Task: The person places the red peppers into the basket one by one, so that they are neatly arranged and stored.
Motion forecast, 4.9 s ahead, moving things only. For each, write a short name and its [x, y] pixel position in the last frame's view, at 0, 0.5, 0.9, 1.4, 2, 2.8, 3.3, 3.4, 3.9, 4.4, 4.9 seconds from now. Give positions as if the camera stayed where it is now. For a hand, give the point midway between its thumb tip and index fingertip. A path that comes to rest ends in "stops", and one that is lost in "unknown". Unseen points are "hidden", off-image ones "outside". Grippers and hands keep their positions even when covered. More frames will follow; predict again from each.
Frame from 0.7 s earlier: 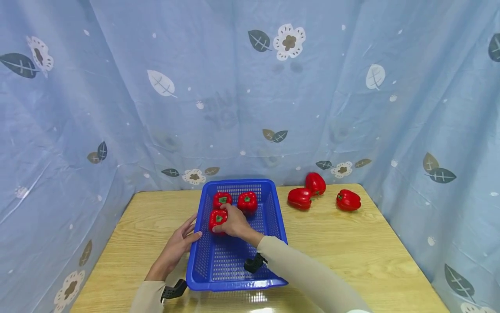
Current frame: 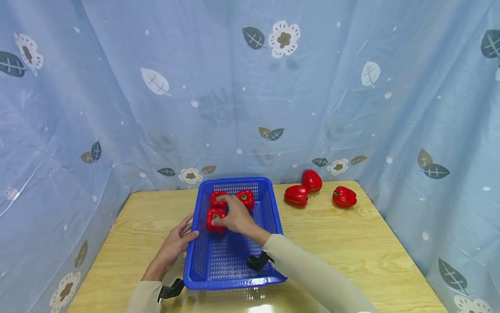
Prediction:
right hand: [215, 211] [215, 206] [221, 200] [242, 191] [266, 187] [298, 183] [318, 182] [321, 181] [338, 184] [348, 185] [348, 187]

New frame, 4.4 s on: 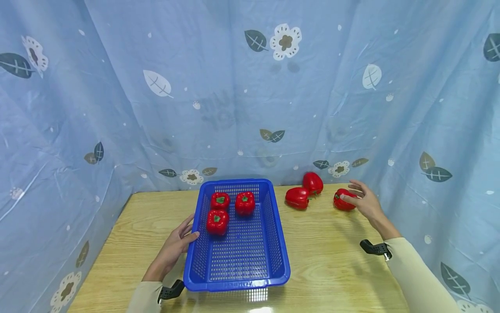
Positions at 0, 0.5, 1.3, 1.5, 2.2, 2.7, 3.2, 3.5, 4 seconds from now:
right hand: [349, 188] [349, 189] [345, 193] [345, 194] [347, 198] [347, 201] [348, 201] [348, 199] [344, 195]

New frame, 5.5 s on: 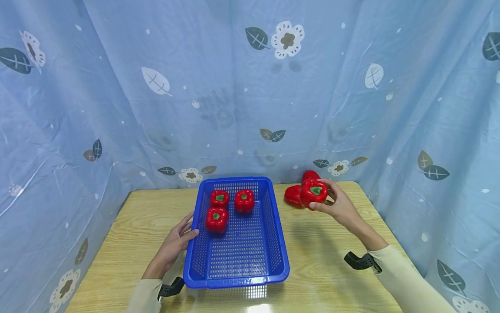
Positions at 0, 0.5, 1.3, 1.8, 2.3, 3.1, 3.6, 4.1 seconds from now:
red bell pepper: [314, 194] [304, 195] [277, 204] [261, 209] [249, 212] [243, 216] stops
right hand: [316, 192] [306, 194] [278, 204] [262, 208] [251, 212] [246, 217] stops

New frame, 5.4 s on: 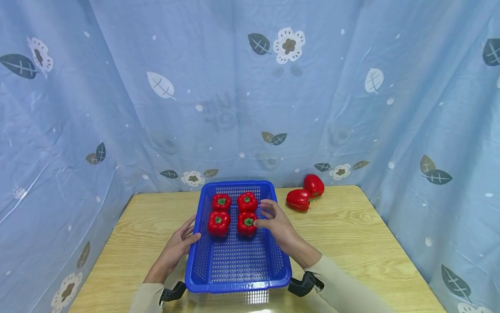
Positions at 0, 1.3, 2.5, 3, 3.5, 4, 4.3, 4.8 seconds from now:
right hand: [259, 213] [303, 195] [328, 184] [328, 183] [325, 184] [324, 187] stops

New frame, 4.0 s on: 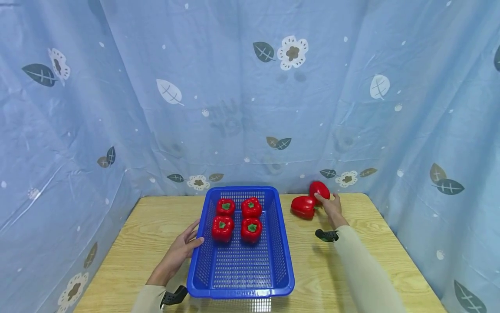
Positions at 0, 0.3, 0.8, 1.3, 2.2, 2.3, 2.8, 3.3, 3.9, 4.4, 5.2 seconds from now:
red bell pepper: [320, 191] [319, 191] [319, 191] [322, 192] [331, 192] [332, 191] [330, 190] [324, 188] [312, 195] [295, 202] [261, 220]
right hand: [329, 194] [328, 196] [327, 196] [330, 195] [341, 190] [342, 190] [339, 187] [333, 186] [319, 190] [298, 197] [263, 216]

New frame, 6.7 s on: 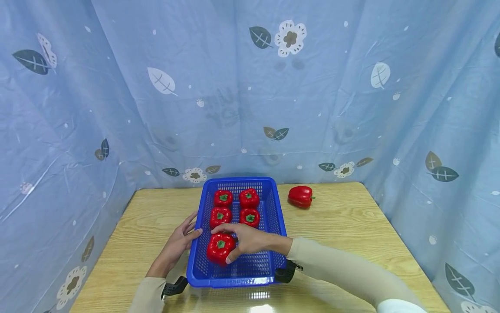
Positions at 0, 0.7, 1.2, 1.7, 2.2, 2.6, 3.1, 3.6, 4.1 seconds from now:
right hand: [219, 250] [218, 255] [217, 251] [217, 247] [227, 234] [248, 219] [282, 200] [308, 191] [320, 190]

